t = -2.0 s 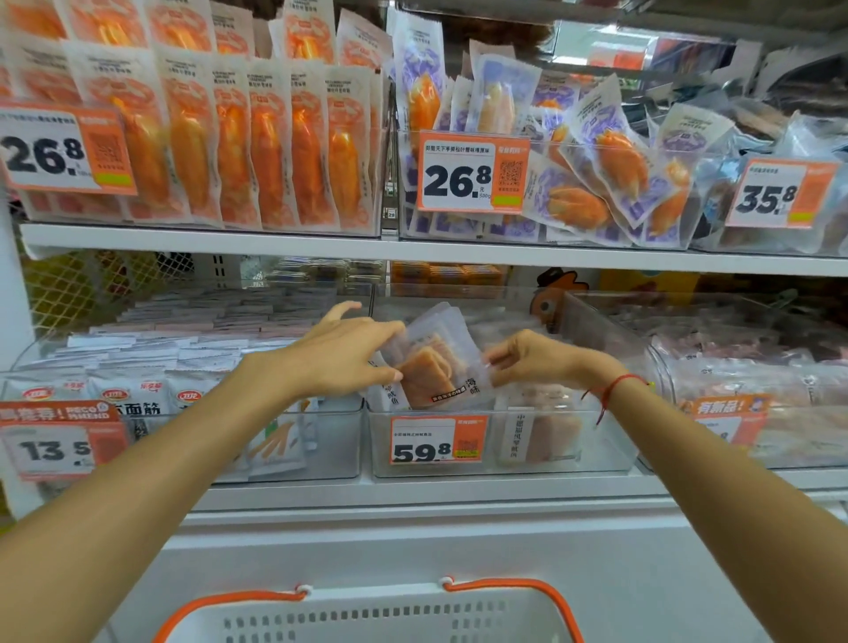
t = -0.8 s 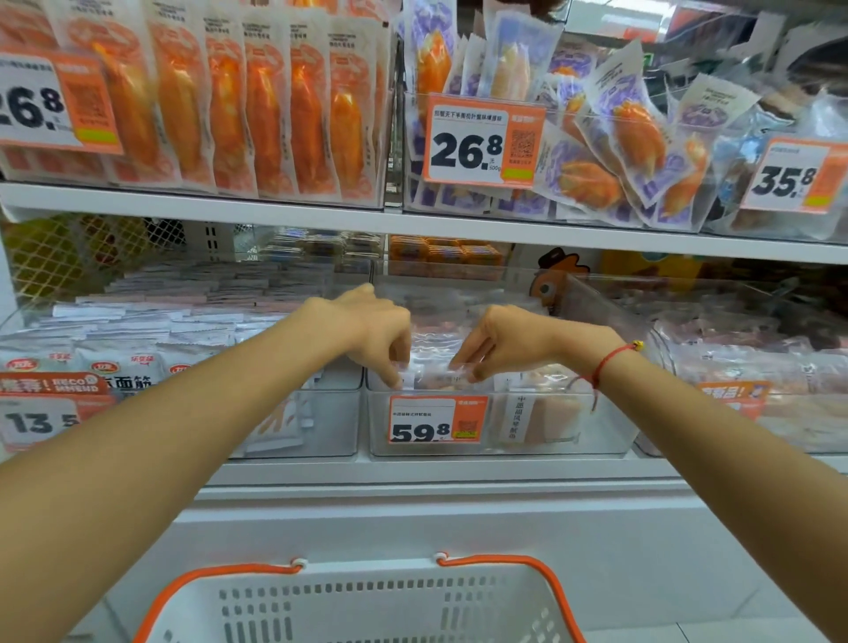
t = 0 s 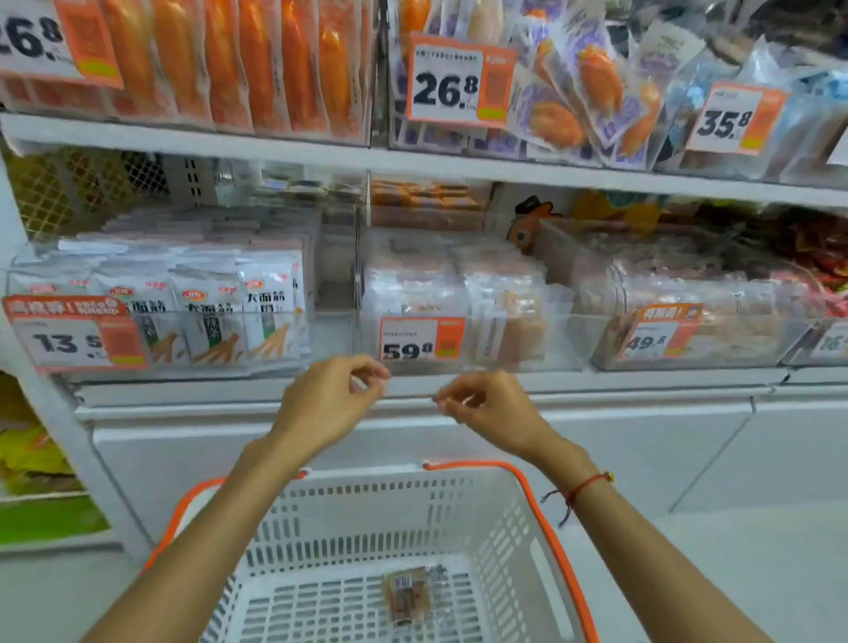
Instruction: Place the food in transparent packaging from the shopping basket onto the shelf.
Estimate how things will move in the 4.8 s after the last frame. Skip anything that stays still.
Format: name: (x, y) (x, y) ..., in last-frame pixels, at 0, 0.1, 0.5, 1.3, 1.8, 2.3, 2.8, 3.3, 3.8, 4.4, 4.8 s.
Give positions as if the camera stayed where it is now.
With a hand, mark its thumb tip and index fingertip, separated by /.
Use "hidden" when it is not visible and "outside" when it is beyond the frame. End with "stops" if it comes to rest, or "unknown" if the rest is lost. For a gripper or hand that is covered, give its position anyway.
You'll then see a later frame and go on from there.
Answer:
clear packet of brown snack strips: (408, 594) (408, 594) (408, 594) (416, 593) (361, 576) (323, 525) (329, 526) hidden hidden hidden hidden
clear packet of brown snack strips: hidden hidden outside outside outside (411, 519) (387, 512) (380, 442) (438, 278) (430, 262) (415, 278)
left hand: (386, 380)/(393, 378) (380, 439)/(389, 437) (372, 570)/(388, 570) (412, 621)/(411, 587) (344, 555)/(373, 590) (319, 545)/(326, 544) (342, 474)/(371, 493) (365, 436)/(381, 419) (421, 292)/(405, 257) (408, 274)/(383, 237) (393, 300)/(369, 255)
right hand: (442, 405)/(433, 404) (446, 472)/(438, 471) outside outside (448, 597)/(439, 631) (421, 507)/(404, 494) (387, 494)/(377, 461) (372, 428)/(373, 348) (457, 285)/(452, 276) (441, 265)/(444, 252) (429, 286)/(428, 271)

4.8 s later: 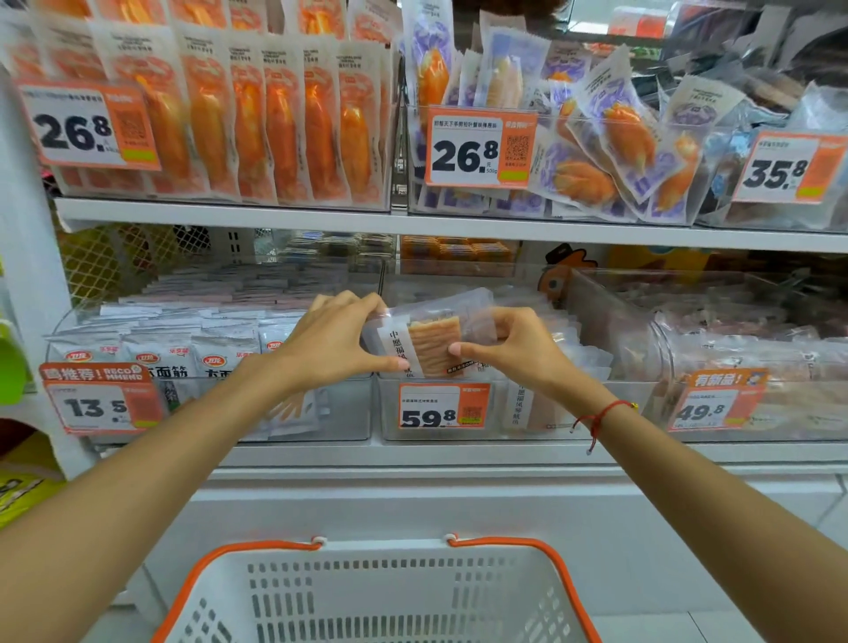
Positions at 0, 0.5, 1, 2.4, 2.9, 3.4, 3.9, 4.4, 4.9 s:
clear packet of brown snack strips: (435, 341) (441, 343) (438, 350) (433, 382) stops
left hand: (412, 363)/(389, 315) (416, 354)/(414, 301) (408, 337)/(411, 311) (414, 367)/(416, 362) (404, 360)/(412, 355) (407, 360)/(409, 362) (405, 302)/(408, 292) (409, 301)/(412, 292) (414, 299)/(413, 295)
right hand: (450, 348)/(449, 332) (477, 372)/(468, 350) (450, 336)/(445, 315) (452, 373)/(440, 366) (471, 361)/(458, 351) (464, 369)/(449, 367) (457, 312)/(444, 298) (452, 316)/(447, 318) (446, 316)/(451, 312)

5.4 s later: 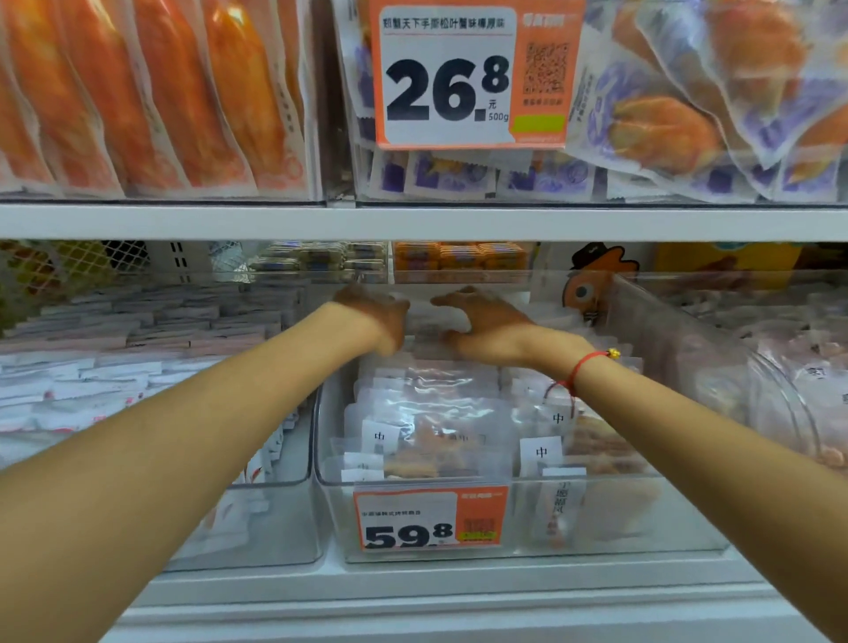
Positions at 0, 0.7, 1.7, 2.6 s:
left hand: (391, 328)/(402, 310) (400, 327)/(407, 324) (398, 359)/(410, 320) (396, 426)/(408, 406)
right hand: (435, 331)/(427, 296) (436, 345)/(427, 332) (436, 352)/(421, 335) (459, 433)/(438, 406)

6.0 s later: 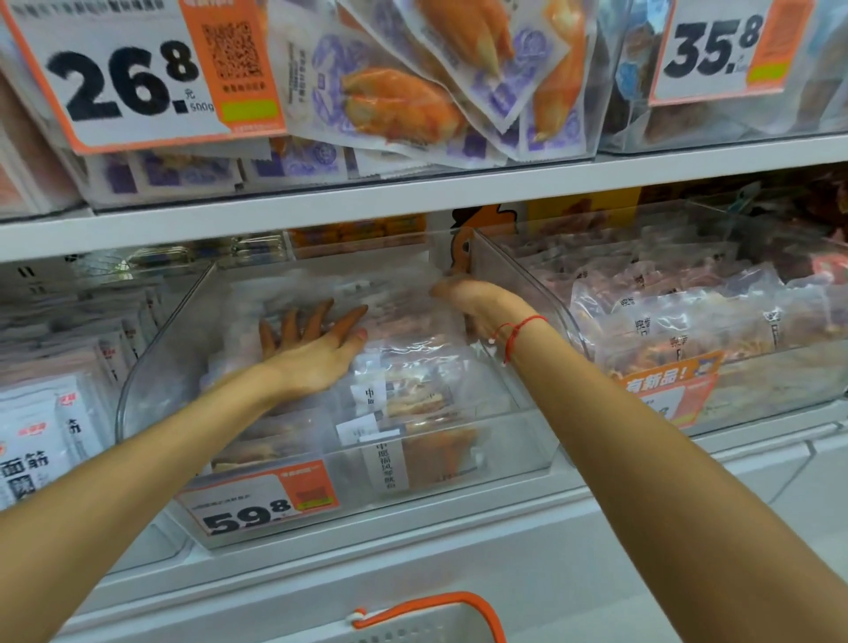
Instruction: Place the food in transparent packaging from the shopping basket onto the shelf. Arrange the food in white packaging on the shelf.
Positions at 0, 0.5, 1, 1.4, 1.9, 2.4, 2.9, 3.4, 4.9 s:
left hand: (361, 327)/(360, 301) (362, 295)/(354, 271) (366, 289)/(371, 278) (369, 292)/(369, 293) (386, 324)/(383, 305) (389, 355)/(396, 324) (384, 353)/(393, 331) (381, 404)/(384, 399) outside

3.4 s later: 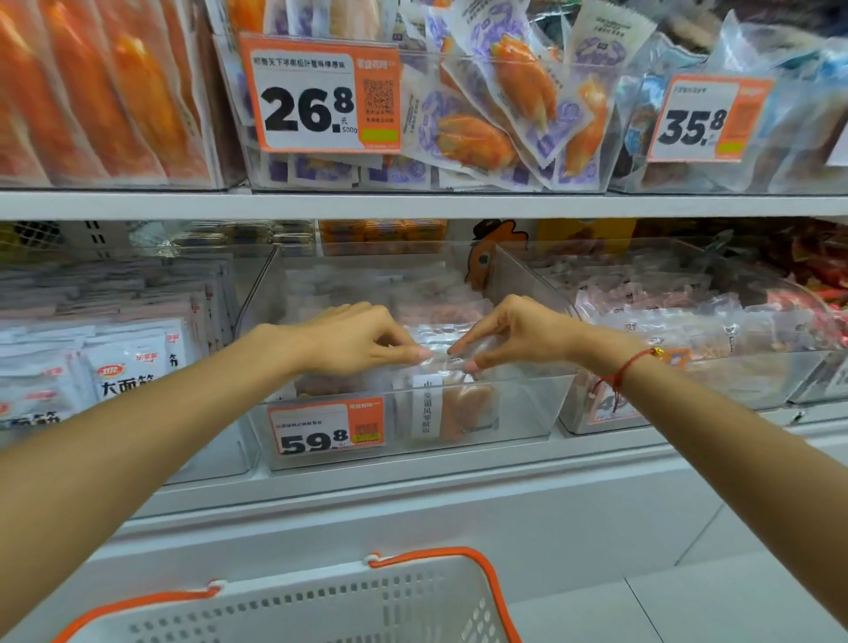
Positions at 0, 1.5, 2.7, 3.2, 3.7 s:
left hand: (431, 359)/(425, 362) outside (28, 301)/(47, 291) (23, 280)/(47, 254) (55, 297)/(49, 293)
right hand: (463, 373)/(446, 351) (25, 380)/(28, 320) (65, 314)/(89, 291) (80, 295)/(91, 265) (66, 298)/(97, 271)

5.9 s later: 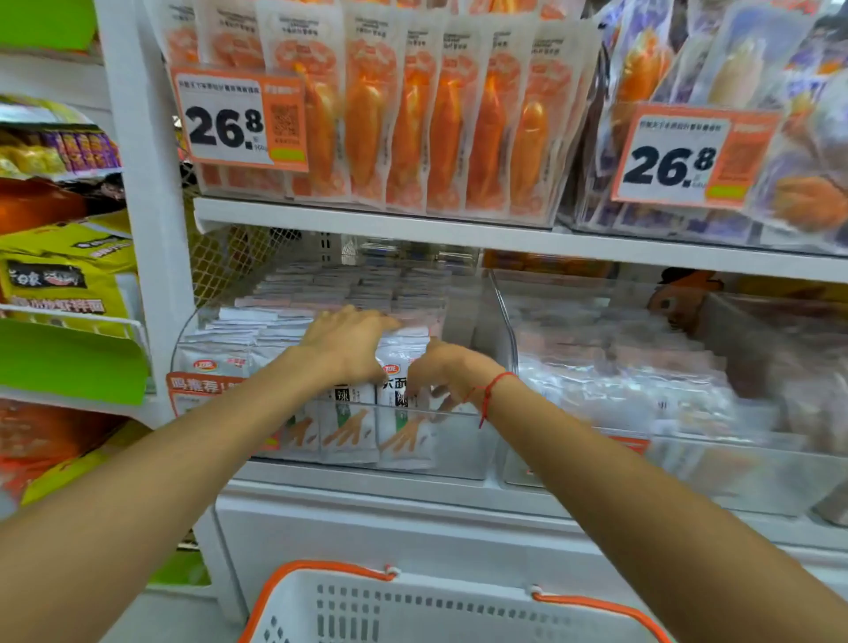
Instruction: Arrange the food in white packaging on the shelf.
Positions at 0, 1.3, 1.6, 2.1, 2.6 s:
left hand: (393, 373)/(408, 313) (406, 366)/(417, 314) (408, 370)/(415, 308) (415, 364)/(386, 307) (254, 337)/(252, 306)
right hand: (412, 396)/(414, 374) (415, 413)/(417, 407) (425, 383)/(444, 303) (414, 376)/(434, 318) (411, 370)/(393, 309)

